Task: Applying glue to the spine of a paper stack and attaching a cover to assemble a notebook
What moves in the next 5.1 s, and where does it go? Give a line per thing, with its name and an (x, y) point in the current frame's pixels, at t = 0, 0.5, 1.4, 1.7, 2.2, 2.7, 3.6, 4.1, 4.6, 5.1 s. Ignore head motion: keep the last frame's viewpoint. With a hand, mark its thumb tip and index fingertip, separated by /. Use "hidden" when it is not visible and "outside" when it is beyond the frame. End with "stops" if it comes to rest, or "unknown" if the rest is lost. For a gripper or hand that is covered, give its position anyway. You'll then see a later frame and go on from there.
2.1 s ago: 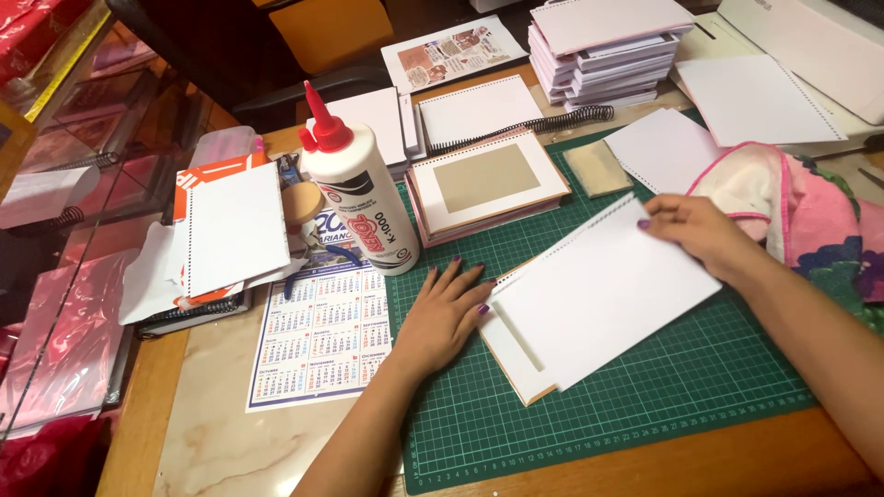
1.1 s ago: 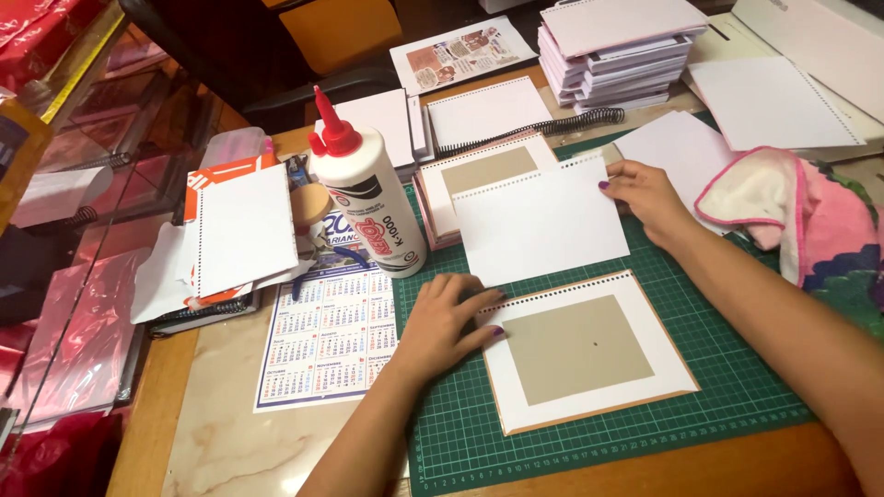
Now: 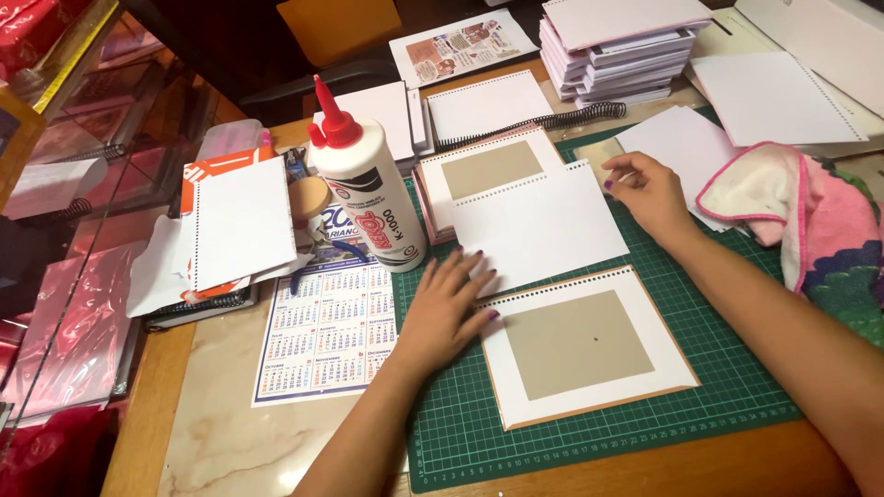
white glue bottle with red nozzle: (369, 192) (366, 196) (481, 165) (524, 151) (551, 151) (512, 176) (504, 179) (503, 179) (505, 177) (518, 176)
left hand: (498, 312)/(497, 272) (408, 216)/(317, 188) (500, 188)/(550, 201) (462, 170)/(529, 140) (584, 381)/(600, 344) (576, 390)/(596, 347) stops
right hand: (609, 186)/(607, 167) (586, 192)/(582, 192) (522, 252)/(496, 169) (525, 232)/(528, 142) (521, 197)/(538, 135) (496, 225)/(495, 163) (476, 218)/(489, 162) (479, 216)/(492, 161) (479, 214)/(491, 162) (494, 213)/(506, 160)

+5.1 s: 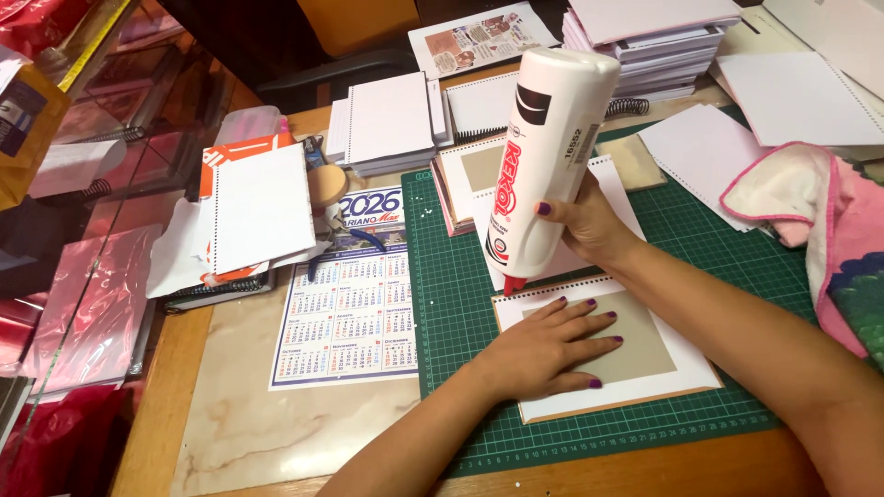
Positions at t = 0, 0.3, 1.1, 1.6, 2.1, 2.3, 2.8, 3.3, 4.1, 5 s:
white glue bottle with red nozzle: (547, 166) (561, 163) (600, 157) (627, 154) (651, 151) (664, 149) (691, 146) (717, 141) (756, 131) (767, 126)
right hand: (523, 202)/(536, 149) (533, 201)/(547, 147) (568, 193)/(582, 140) (595, 187)/(610, 137) (621, 183)/(636, 135) (628, 182)/(642, 136) (656, 177)/(671, 132) (689, 182)/(693, 128) (726, 175)/(729, 121) (733, 171)/(737, 122)

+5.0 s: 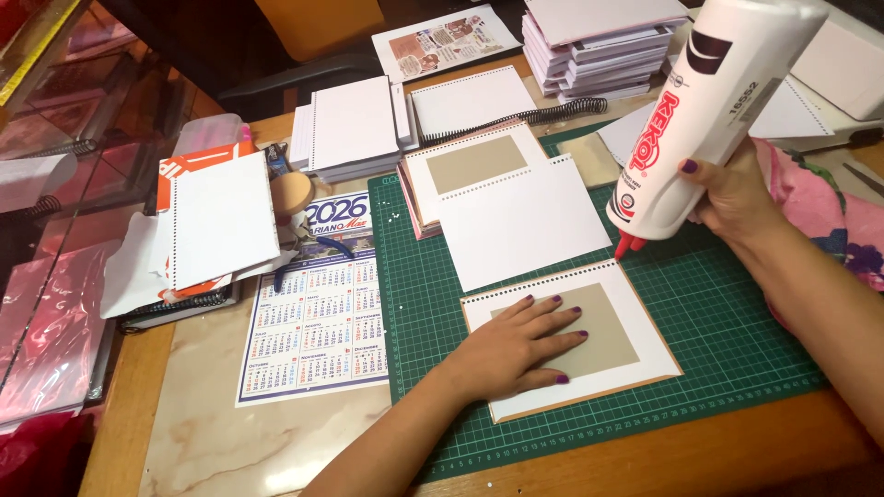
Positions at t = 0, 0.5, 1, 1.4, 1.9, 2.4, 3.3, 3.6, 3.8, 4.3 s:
white glue bottle with red nozzle: (710, 120) (584, 137) (515, 172) (510, 175) (524, 173) (554, 166) (638, 154) (663, 150) (684, 148) (730, 141)
right hand: (681, 165)/(683, 118) (556, 168)/(573, 127) (485, 199)/(508, 152) (480, 201)/(504, 153) (495, 196)/(518, 154) (525, 192)/(549, 145) (602, 175)/(629, 135) (628, 174)/(655, 136) (646, 170)/(675, 130) (696, 171)/(717, 126)

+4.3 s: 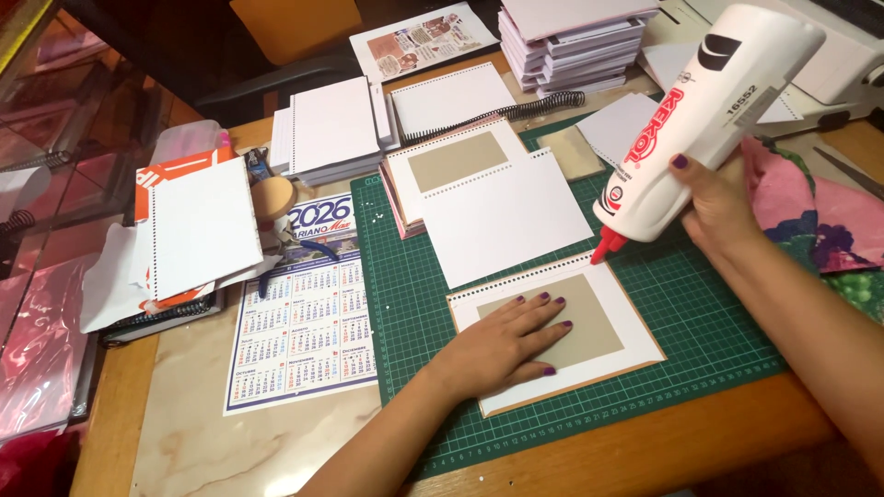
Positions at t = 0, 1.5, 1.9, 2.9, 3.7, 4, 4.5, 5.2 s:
white glue bottle with red nozzle: (702, 127) (726, 182) (719, 194) (573, 263) (603, 253) (628, 247) (665, 227) (719, 210)
left hand: (551, 370)/(567, 324) (550, 369)/(567, 323) (541, 364)/(561, 325) (494, 314)/(525, 300) (503, 314)/(529, 306) (495, 316)/(531, 306) (496, 321)/(535, 309) (485, 326)/(530, 311)
right hand: (671, 158)/(690, 113) (711, 209)/(711, 167) (704, 223)/(700, 176) (544, 300)/(568, 234) (574, 286)/(597, 226) (594, 282)/(614, 222) (632, 264)/(652, 207) (696, 247)/(704, 185)

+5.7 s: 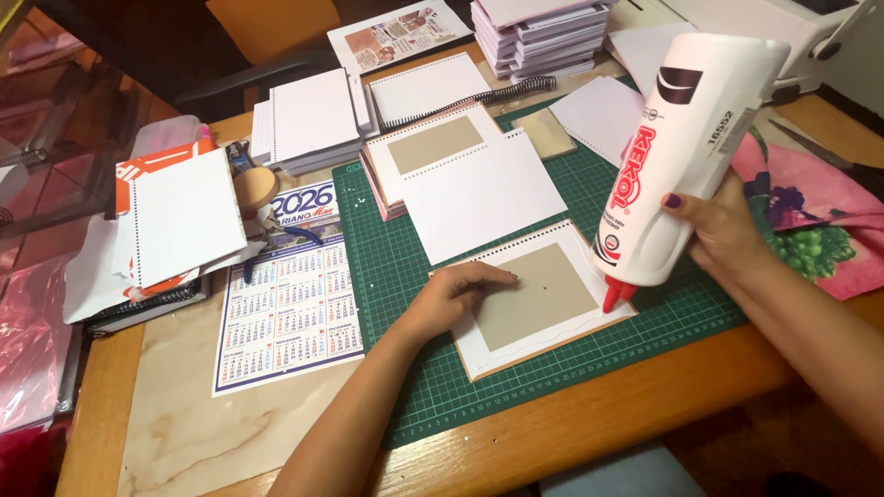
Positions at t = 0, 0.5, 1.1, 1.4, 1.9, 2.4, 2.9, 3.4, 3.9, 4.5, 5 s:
white glue bottle with red nozzle: (685, 163) (687, 124) (543, 147) (531, 157) (534, 168) (533, 185) (540, 202) (548, 211) (548, 113) (344, 174) (327, 190)
left hand: (472, 299)/(513, 281) (464, 299)/(510, 279) (429, 293)/(424, 245) (443, 298)/(429, 244) (443, 297)/(431, 251) (443, 297)/(432, 252) (443, 296)/(433, 253) (442, 297)/(431, 253) (433, 288)/(428, 251) (426, 291)/(425, 251) (420, 288)/(422, 249)
right hand: (663, 198)/(675, 141) (657, 168)/(668, 110) (508, 167)/(547, 135) (497, 175)/(538, 140) (497, 186)/(535, 153) (502, 205)/(531, 167) (513, 225)/(529, 187) (513, 248)/(532, 192) (499, 197)/(515, 120) (338, 170)/(320, 200) (350, 198)/(312, 229)

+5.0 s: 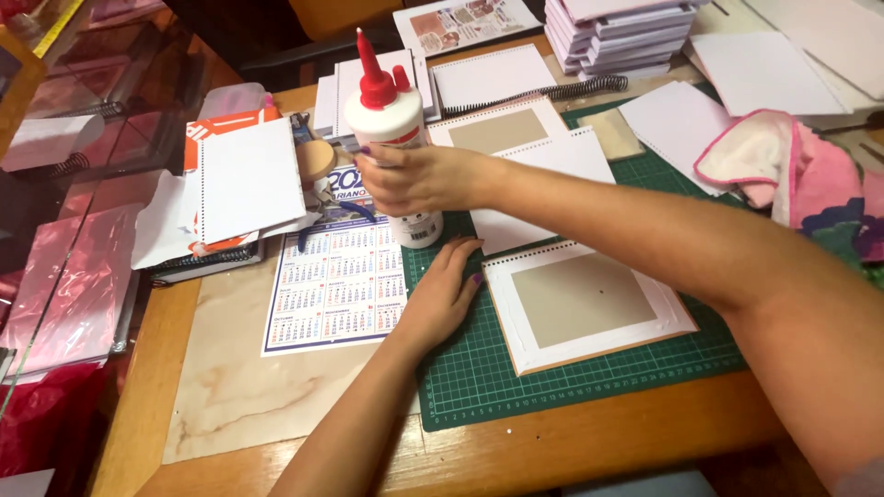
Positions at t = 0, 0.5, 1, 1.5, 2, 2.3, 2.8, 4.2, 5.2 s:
punched notebook cover with grey center panel: (584, 298) (584, 298) (586, 299) (588, 295) (586, 299) (585, 301) (593, 291) (541, 186) (533, 222)
left hand: (476, 278)/(482, 239) (488, 281)/(487, 234) (518, 301)/(495, 240) (499, 283)/(471, 233) (495, 278)/(467, 232) (495, 278)/(473, 233) (446, 244)/(465, 229) (530, 199)/(483, 164) (519, 228)/(500, 170)
right hand: (418, 179)/(381, 206) (624, 208)/(598, 188) (649, 236)/(650, 184) (665, 223)/(661, 197) (660, 236)/(659, 192) (659, 239)/(662, 193) (672, 229)/(680, 185) (676, 214)/(701, 150) (642, 164)/(607, 149)

